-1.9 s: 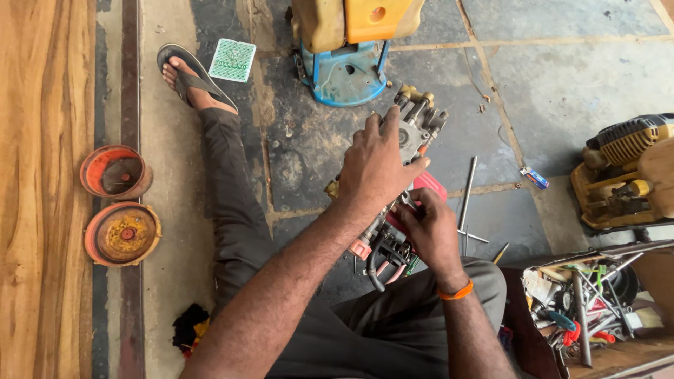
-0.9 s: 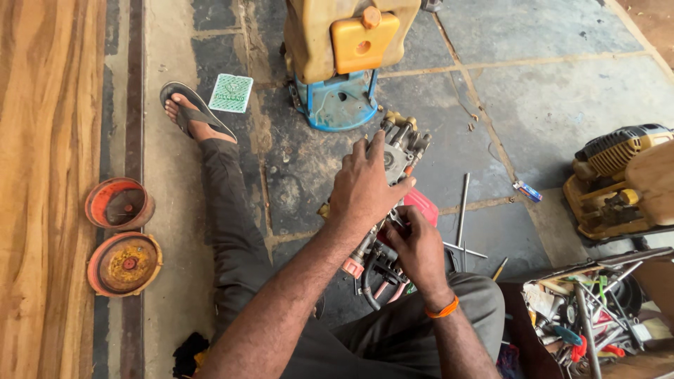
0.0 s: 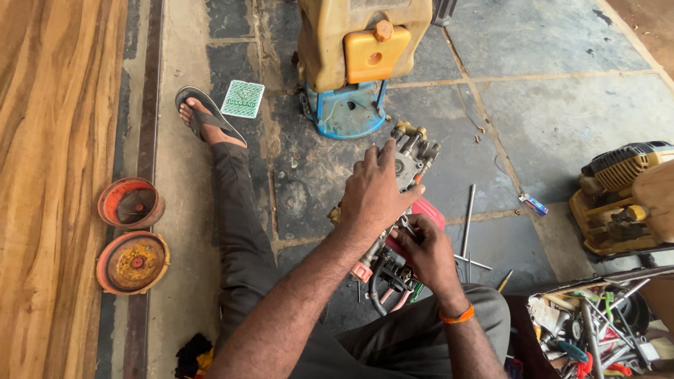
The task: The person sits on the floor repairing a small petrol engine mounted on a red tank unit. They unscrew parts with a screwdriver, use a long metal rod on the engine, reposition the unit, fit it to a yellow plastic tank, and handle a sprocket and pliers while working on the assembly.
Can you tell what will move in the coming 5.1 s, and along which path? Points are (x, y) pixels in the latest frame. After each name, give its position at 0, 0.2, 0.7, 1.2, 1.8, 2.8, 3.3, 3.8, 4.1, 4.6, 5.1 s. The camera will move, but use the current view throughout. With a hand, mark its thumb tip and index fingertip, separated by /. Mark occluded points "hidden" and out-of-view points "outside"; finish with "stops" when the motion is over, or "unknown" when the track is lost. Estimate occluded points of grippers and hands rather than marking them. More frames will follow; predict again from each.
small steel spanner: (408, 226) (407, 224) (409, 227) (406, 225) (430, 258) (410, 227) (391, 249) (432, 231) (405, 229) (402, 228) (410, 236)
right hand: (395, 232)/(403, 228) (395, 230)/(410, 231) (394, 235)/(405, 231) (394, 233)/(406, 230) (431, 261)/(419, 266) (423, 224)/(417, 222) (394, 258)/(384, 250) (413, 242)/(417, 238) (398, 234)/(405, 219) (396, 233)/(406, 222) (411, 241)/(422, 230)

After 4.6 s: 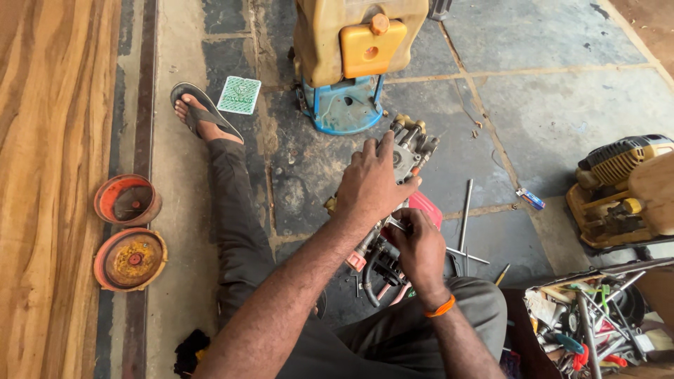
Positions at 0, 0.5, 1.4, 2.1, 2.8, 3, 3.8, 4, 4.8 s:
long T-handle socket wrench: hidden hidden (485, 349) (525, 338) (575, 215) (532, 203) (509, 176) (476, 173) (447, 155)
left hand: (415, 183)/(385, 132) (417, 187)/(385, 132) (401, 193)/(393, 135) (414, 200)/(388, 135) (418, 198)/(391, 138) (418, 198)/(391, 138) (421, 199)/(390, 137) (420, 199)/(391, 138) (419, 201)/(397, 142)
right hand: (390, 228)/(401, 216) (406, 236)/(417, 225) (472, 347)/(474, 343) (516, 329)/(527, 338) outside outside (594, 107)/(561, 141) (519, 113)/(512, 93) (459, 36)/(375, 122)

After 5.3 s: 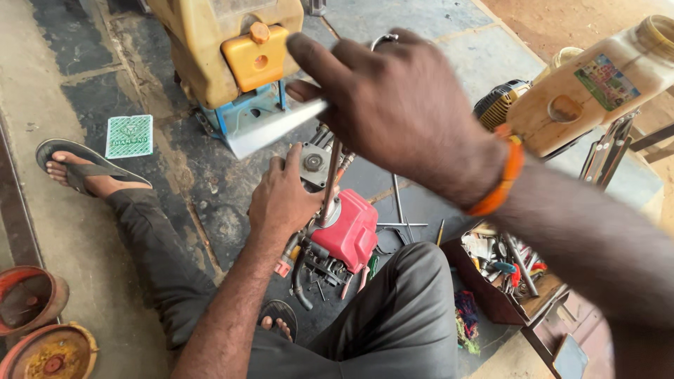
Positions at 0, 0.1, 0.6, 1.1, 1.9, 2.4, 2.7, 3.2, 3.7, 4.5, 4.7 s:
long T-handle socket wrench: (336, 153) (344, 154) (361, 153) (346, 174) (333, 150) (352, 163) (354, 160) (351, 186) (360, 175) (362, 179) (352, 163)
left hand: (338, 188)/(297, 143) (337, 189)/(295, 143) (337, 194)/(297, 145) (333, 195)/(295, 148) (326, 194)/(299, 145) (338, 184)/(296, 145) (345, 188)/(308, 140) (332, 187)/(301, 147) (348, 181)/(323, 151) (341, 186)/(303, 146) (345, 182)/(307, 142)
right hand: (303, 97)/(313, 62) (322, 118)/(357, 100) (373, 48)/(300, 31) (282, 164)/(324, 167) (291, 143)/(282, 120) (329, 90)/(351, 86) (336, 171)/(286, 142) (275, 101)/(270, 47) (307, 142)/(318, 179) (358, 148)/(391, 152) (344, 91)/(316, 159)

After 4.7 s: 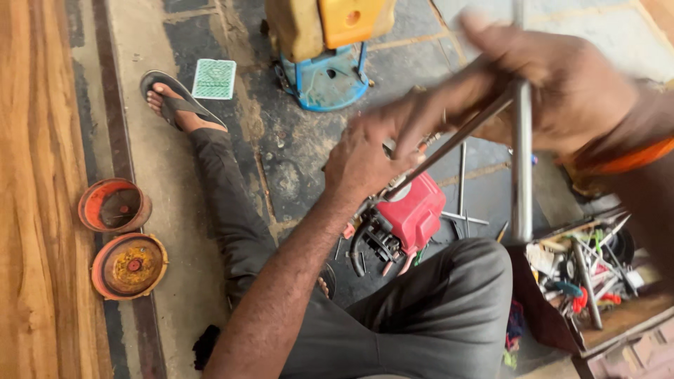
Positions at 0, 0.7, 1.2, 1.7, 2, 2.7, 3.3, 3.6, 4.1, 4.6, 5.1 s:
small petrol engine with red cover and pump: (396, 189) (396, 189) (397, 189) (397, 189) (396, 191) (396, 187) (398, 186) (397, 188) (397, 192) (402, 198) (406, 200)
long T-handle socket wrench: (465, 131) (474, 156) (461, 140) (443, 148) (469, 133) (510, 144) (488, 133) (479, 120) (461, 158) (478, 161) (535, 154)
left hand: (422, 158)/(389, 107) (418, 161)/(382, 109) (422, 159)/(386, 105) (425, 165)/(388, 106) (424, 160)/(377, 113) (424, 157)/(379, 107) (425, 154)/(381, 106) (423, 161)/(385, 107) (434, 180)/(406, 90) (443, 178)/(392, 87) (441, 188)/(400, 117)
right hand: (485, 36)/(419, 120) (460, 92)/(462, 122) outside (478, 40)/(492, 41) (558, 30)/(565, 32) (577, 79)/(556, 86) (573, 90)/(531, 90) (489, 102)/(506, 66) (447, 123)/(497, 105) (539, 73)/(531, 76) outside/(635, 18)

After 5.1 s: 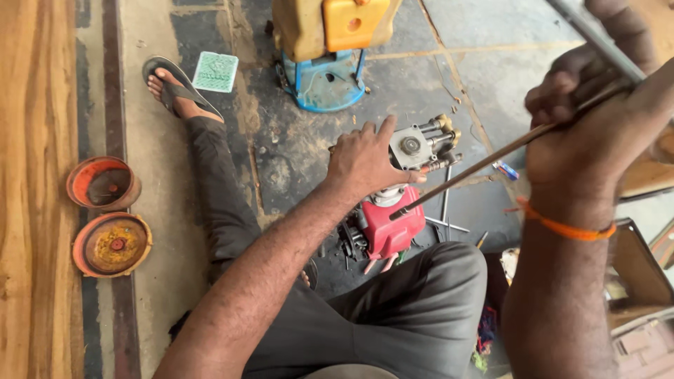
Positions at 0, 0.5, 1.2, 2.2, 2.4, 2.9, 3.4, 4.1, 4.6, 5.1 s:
small petrol engine with red cover and pump: (388, 194) (391, 198) (382, 188) (385, 191) (386, 190) (386, 187) (388, 184) (381, 183) stops
long T-handle socket wrench: (503, 152) (514, 146) (485, 138) (532, 152) (569, 202) (477, 248) hidden hidden hidden hidden
left hand: (421, 185)/(388, 116) (426, 190)/(396, 120) (417, 181)/(389, 113) (415, 181)/(385, 106) (411, 182)/(383, 109) (397, 182)/(377, 103) (399, 181)/(372, 121) (394, 172)/(365, 111) (387, 164)/(354, 104) (389, 159)/(339, 115)
right hand: outside/(589, 35) outside/(574, 69) (506, 110)/(546, 92) outside/(621, 48) outside/(642, 131) (471, 231)/(455, 241) (461, 241)/(447, 250) (429, 202)/(391, 202) (425, 198)/(395, 195) (421, 203)/(395, 204)

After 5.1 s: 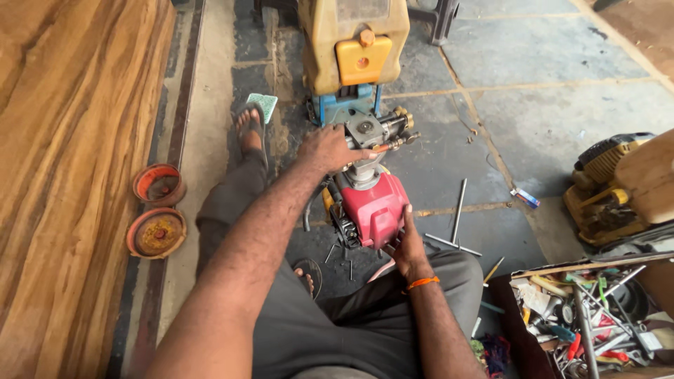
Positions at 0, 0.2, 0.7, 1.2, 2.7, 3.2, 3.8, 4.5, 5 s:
small petrol engine with red cover and pump: (364, 177) (365, 178) (367, 177) (364, 173) (280, 206) (272, 209) (276, 202) stops
silver toothed sprocket: hidden hidden hidden hidden (351, 201) (351, 201) (356, 199) (482, 190) (525, 168)
left hand: (375, 159)/(337, 126) (368, 175)/(336, 126) (363, 179)/(343, 125) (366, 158)/(345, 125) (272, 190)/(265, 185) (261, 208)/(255, 205) (293, 149)/(283, 136) (213, 227)/(195, 202) (210, 237)/(187, 214)
right hand: (411, 207)/(394, 213) (417, 204)/(394, 218) (429, 212)/(392, 220) (425, 207)/(401, 215) (329, 218)/(314, 230) (297, 228)/(302, 230) (351, 246)/(362, 226) (456, 219)/(469, 213) unknown

